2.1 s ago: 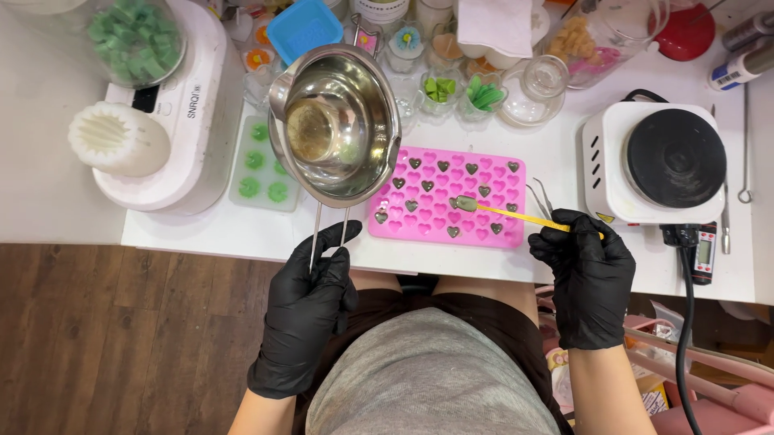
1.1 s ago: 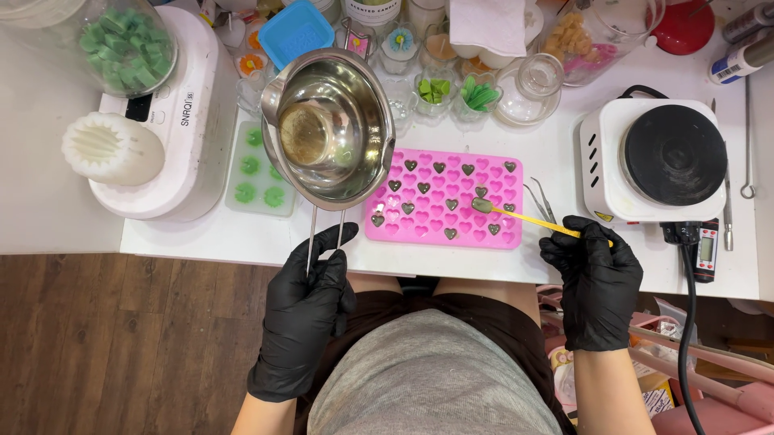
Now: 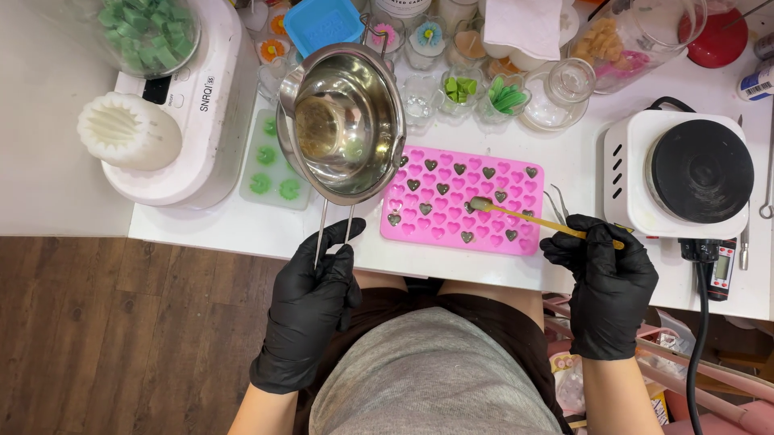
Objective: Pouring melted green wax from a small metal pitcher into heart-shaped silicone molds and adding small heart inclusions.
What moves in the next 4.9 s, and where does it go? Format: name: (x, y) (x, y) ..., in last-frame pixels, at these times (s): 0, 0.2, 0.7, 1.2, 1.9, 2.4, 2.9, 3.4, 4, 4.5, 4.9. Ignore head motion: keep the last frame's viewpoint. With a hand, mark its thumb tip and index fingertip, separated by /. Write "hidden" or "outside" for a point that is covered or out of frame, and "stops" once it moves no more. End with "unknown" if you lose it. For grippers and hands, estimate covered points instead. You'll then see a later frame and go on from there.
small steel pitcher with wire handle: (341, 124) (350, 131) (443, 174) (465, 171) (408, 149) (451, 157) (492, 170) (483, 165) (451, 160) (465, 167) (632, 183)
long gold spoon: (544, 224) (546, 223) (534, 189) (516, 213) (575, 219) (570, 207) (553, 204) (531, 225) (598, 238) (605, 245) (772, 274)
left hand: (348, 252)/(357, 226) (354, 257)/(365, 230) (400, 302)/(416, 257) (417, 297)/(428, 255) (390, 276)/(399, 238) (410, 291)/(428, 247) (429, 293)/(440, 249) (429, 288)/(440, 244) (413, 287)/(427, 236) (424, 289)/(437, 247) (530, 286)/(556, 282)
right hand: (600, 236)/(584, 224) (600, 234)/(584, 223) (594, 200)/(576, 187) (562, 210)/(543, 206) (626, 231)/(612, 220) (637, 221)/(612, 214) (600, 215)/(589, 204) (585, 224)/(560, 221) (658, 253)/(641, 244) (659, 262)/(645, 252) outside

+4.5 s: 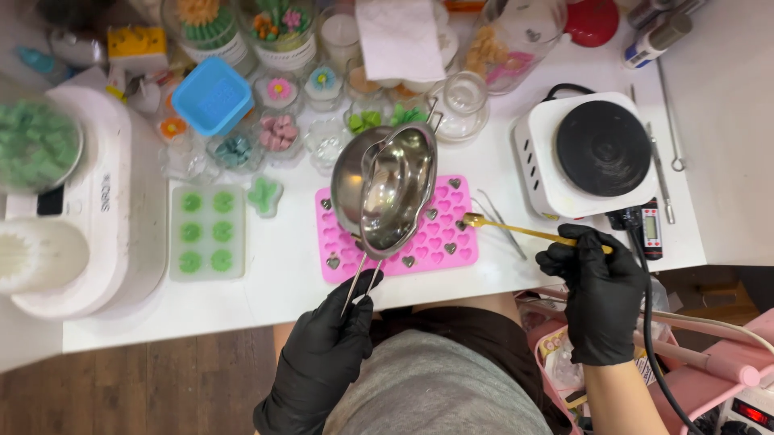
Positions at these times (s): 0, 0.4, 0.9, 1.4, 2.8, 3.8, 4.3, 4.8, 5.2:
small steel pitcher with wire handle: (385, 190) (532, 178) (691, 178) (717, 184) stops
long gold spoon: (537, 234) (677, 232) (733, 239) (676, 201) (659, 199) (716, 219) (772, 268) (711, 230) outside
white paper tissue: (399, 39) (399, 39) (399, 39) (399, 39) (553, 39) (720, 202) (699, 122) (684, 168) outside
left hand: (371, 315)/(378, 271) (460, 293)/(486, 282) (598, 267)/(617, 272) (313, 223)/(313, 190) (496, 82)/(483, 68) (663, 209)/(661, 142) (642, 172)/(629, 101) (634, 151)/(645, 134) (676, 132)/(718, 113)
right hand: (583, 241)/(572, 233) outside/(751, 264) outside (761, 226)/(748, 211) (722, 235)/(747, 228) outside outside outside outside

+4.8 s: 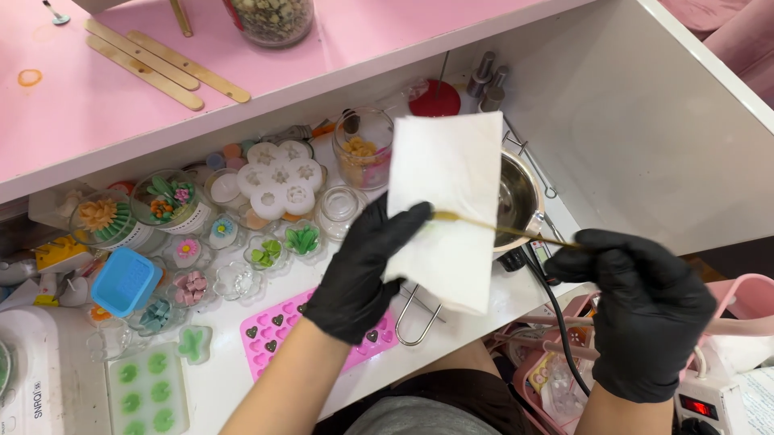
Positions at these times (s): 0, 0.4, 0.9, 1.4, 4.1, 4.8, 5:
small steel pitcher with wire handle: (514, 203) (514, 203) (514, 203) (514, 203) hidden hidden (411, 234)
long gold spoon: (514, 232) (663, 203) (465, 368) (401, 360) hidden hidden hidden
white paper tissue: (445, 208) (508, 146) (501, 205) (504, 217) outside stops
small glass cup of teal wax pieces: (152, 315) (152, 315) (152, 315) (152, 315) (152, 315) (148, 323) (136, 334)
left hand: (407, 212)/(428, 189) (457, 175)/(471, 154) (474, 209)/(478, 204) (485, 225)/(481, 224) (154, 339)/(108, 332) (190, 322)/(120, 315) (178, 331)/(112, 322)
right hand: (609, 249)/(598, 242) (720, 268)/(700, 260) (475, 329)/(454, 311) (411, 331)/(409, 338) unknown

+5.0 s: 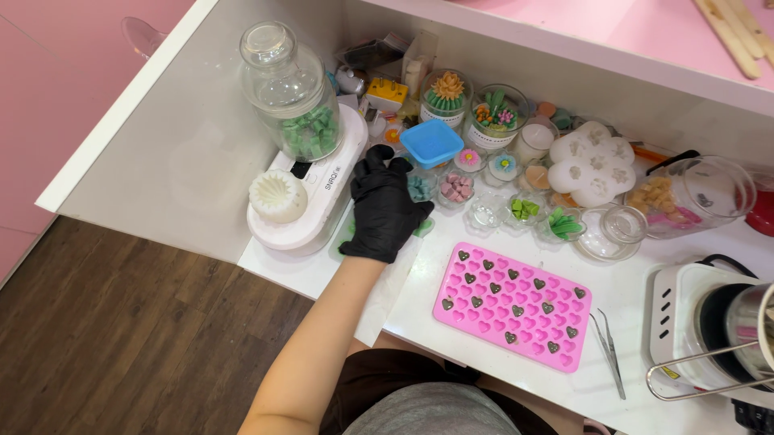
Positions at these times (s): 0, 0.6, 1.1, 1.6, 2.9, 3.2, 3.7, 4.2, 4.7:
small steel pitcher with wire handle: (752, 324) (771, 330) stops
small glass cup of teal wax pieces: (418, 187) (675, 231) outside outside (674, 256) (466, 214) (395, 190) (405, 200) (395, 200)
left hand: (427, 207)/(406, 165) (663, 261)/(699, 198) outside outside (668, 287)/(701, 217) (474, 242)/(478, 185) (409, 212)/(391, 171) (405, 218)/(404, 176) (419, 238)/(422, 210)
right hand: (730, 338)/(725, 297) (729, 324)/(747, 266) outside outside outside unknown

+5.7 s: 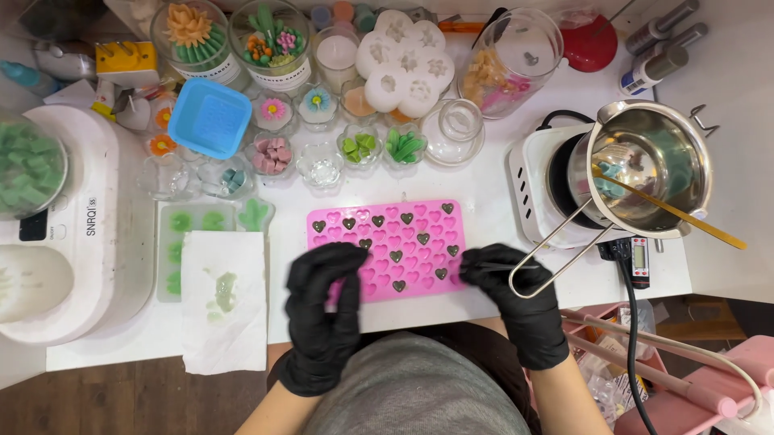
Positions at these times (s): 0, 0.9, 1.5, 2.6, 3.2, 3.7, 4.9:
curved metal tweezers: (496, 266) (495, 224) (502, 222) (475, 235) (480, 229) (468, 214) (468, 212)
left hand: (365, 276)/(371, 259) (320, 276)/(327, 261) stops
right hand: (473, 280)/(464, 267) (470, 227)/(474, 215) (483, 225)/(486, 215) (463, 242)/(464, 230) (464, 235)/(466, 227) (460, 225)/(456, 217) (463, 223)/(452, 217)

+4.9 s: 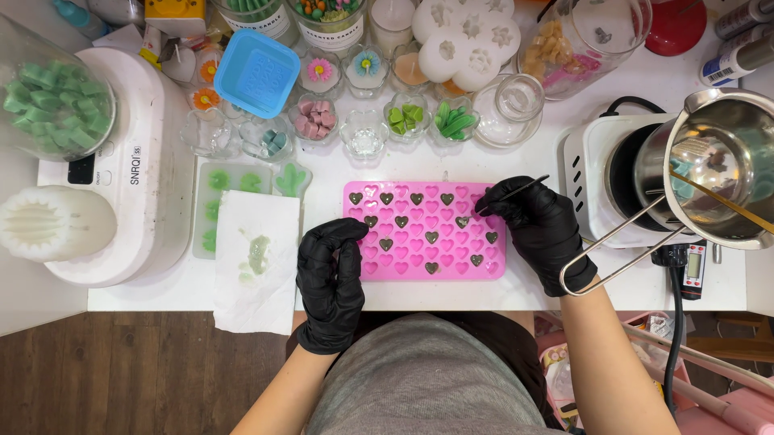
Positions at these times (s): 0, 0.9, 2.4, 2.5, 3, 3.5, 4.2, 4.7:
curved metal tweezers: (510, 196) (515, 205) (542, 210) (544, 213) (528, 224) (495, 218) (489, 217) (480, 227)
right hand: (501, 207)/(490, 199) (501, 214)/(492, 207) (516, 215)/(509, 210) (521, 215)/(517, 213) (510, 226)/(506, 224) (478, 223)/(481, 215) (471, 222)/(476, 216) (472, 231)/(474, 228)

